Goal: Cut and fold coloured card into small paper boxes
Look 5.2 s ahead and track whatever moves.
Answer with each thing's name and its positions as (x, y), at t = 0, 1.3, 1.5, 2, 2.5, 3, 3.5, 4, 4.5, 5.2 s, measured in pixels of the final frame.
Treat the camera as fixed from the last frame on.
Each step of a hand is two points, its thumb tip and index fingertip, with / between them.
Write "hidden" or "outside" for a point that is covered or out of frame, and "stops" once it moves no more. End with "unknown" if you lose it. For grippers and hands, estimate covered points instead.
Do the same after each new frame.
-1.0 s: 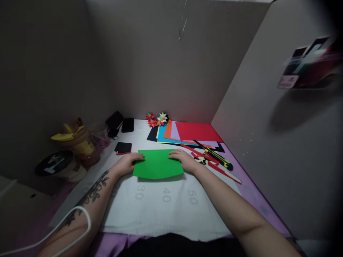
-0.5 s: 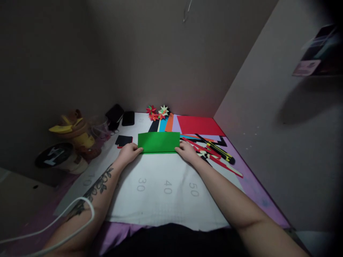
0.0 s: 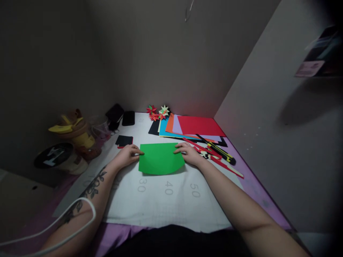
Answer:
green card sheet: (161, 158) (161, 145) stops
left hand: (140, 156)/(143, 155) (143, 151)/(139, 155) (143, 151)/(140, 155) (143, 152)/(140, 155) (143, 152)/(140, 155) (143, 152)/(140, 155) (143, 152)/(140, 155) (143, 152)/(139, 155) (140, 152)/(142, 148) (147, 155)/(160, 154)
right hand: (178, 154)/(174, 154) (177, 149)/(180, 153) (178, 149)/(181, 153) (178, 150)/(181, 153) (178, 150)/(181, 153) (178, 151)/(181, 153) (178, 150)/(181, 153) (178, 150)/(181, 153) (179, 150)/(180, 148) (178, 150)/(178, 149)

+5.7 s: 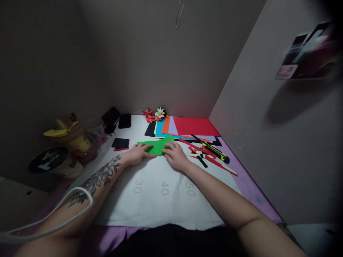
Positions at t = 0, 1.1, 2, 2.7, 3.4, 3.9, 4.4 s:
left hand: (142, 155)/(155, 156) (132, 163)/(136, 161) (154, 166)/(154, 156) (144, 157)/(142, 149) (140, 151)/(139, 149) (137, 147)/(131, 141) (144, 155)/(143, 149)
right hand: (166, 154)/(161, 151) (177, 158)/(175, 157) (163, 162)/(161, 152) (173, 155)/(173, 146) (174, 152)/(176, 144) (172, 155)/(174, 144) (174, 153)/(178, 136)

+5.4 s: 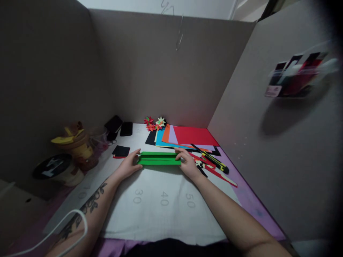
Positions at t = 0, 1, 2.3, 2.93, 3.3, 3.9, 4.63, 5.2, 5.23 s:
green card sheet: (159, 158) (154, 183) (156, 159) stops
left hand: (142, 166)/(141, 150) (156, 176)/(158, 164) (140, 162)/(137, 169) (140, 169)/(143, 163) (146, 170)/(153, 160) (150, 171)/(151, 156) (144, 168)/(148, 166) (140, 162)/(136, 168) (140, 162)/(136, 168)
right hand: (177, 161)/(176, 161) (168, 161)/(170, 148) (173, 160)/(173, 163) (175, 164)/(171, 160) (165, 169)/(158, 159) (157, 170)/(156, 154) (172, 165)/(167, 164) (173, 158)/(174, 162) (173, 158)/(174, 162)

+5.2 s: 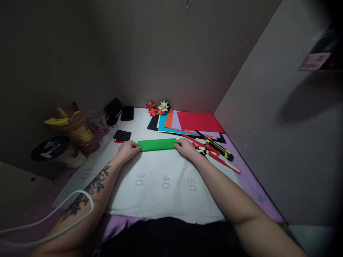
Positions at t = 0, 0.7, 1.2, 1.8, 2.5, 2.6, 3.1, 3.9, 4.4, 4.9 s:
left hand: (141, 147)/(137, 152) (142, 149)/(137, 153) (141, 149)/(137, 153) (141, 149)/(137, 152) (141, 149)/(136, 152) (140, 149)/(137, 149) (143, 151)/(157, 152) (139, 149)/(156, 151) (141, 148)/(156, 151) (138, 154)/(144, 153)
right hand: (175, 144)/(177, 147) (175, 146)/(178, 149) (175, 146)/(179, 148) (175, 146)/(178, 148) (175, 146)/(179, 148) (175, 146)/(179, 146) (175, 146)/(178, 146) (174, 146)/(172, 144) (167, 155)/(165, 149) (176, 155)/(175, 149)

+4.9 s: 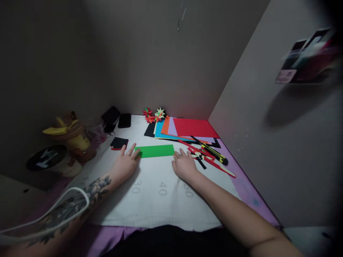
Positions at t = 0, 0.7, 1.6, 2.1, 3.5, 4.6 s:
yellow and black utility knife: (212, 151) (212, 151) (212, 151) (212, 151) (195, 154) (195, 155)
left hand: (135, 161)/(141, 160) (156, 168)/(156, 153) (151, 155)/(152, 146) (143, 157)/(142, 146) (162, 160)/(165, 152) (162, 160)/(164, 151)
right hand: (173, 162)/(172, 155) (154, 166)/(150, 153) (158, 153)/(156, 144) (169, 152)/(172, 145) (190, 155)/(185, 152) (189, 156)/(184, 156)

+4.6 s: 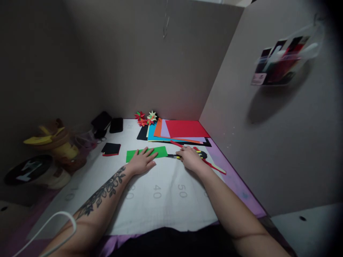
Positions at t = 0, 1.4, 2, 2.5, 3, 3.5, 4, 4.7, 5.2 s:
yellow and black utility knife: (188, 156) (182, 155) (178, 154) (177, 154) (175, 155) (173, 158) (171, 159) (165, 163) (153, 170)
left hand: (156, 163)/(158, 154) (145, 158)/(152, 155) (145, 159)/(151, 156) (142, 161)/(149, 157) stops
right hand: (182, 157)/(177, 157) (177, 156)/(173, 156) (176, 156)/(171, 155) (174, 156)/(169, 155) (172, 157)/(167, 156) (171, 159)/(165, 157) (168, 160)/(162, 159) (163, 164)/(157, 161) (150, 173)/(146, 171)

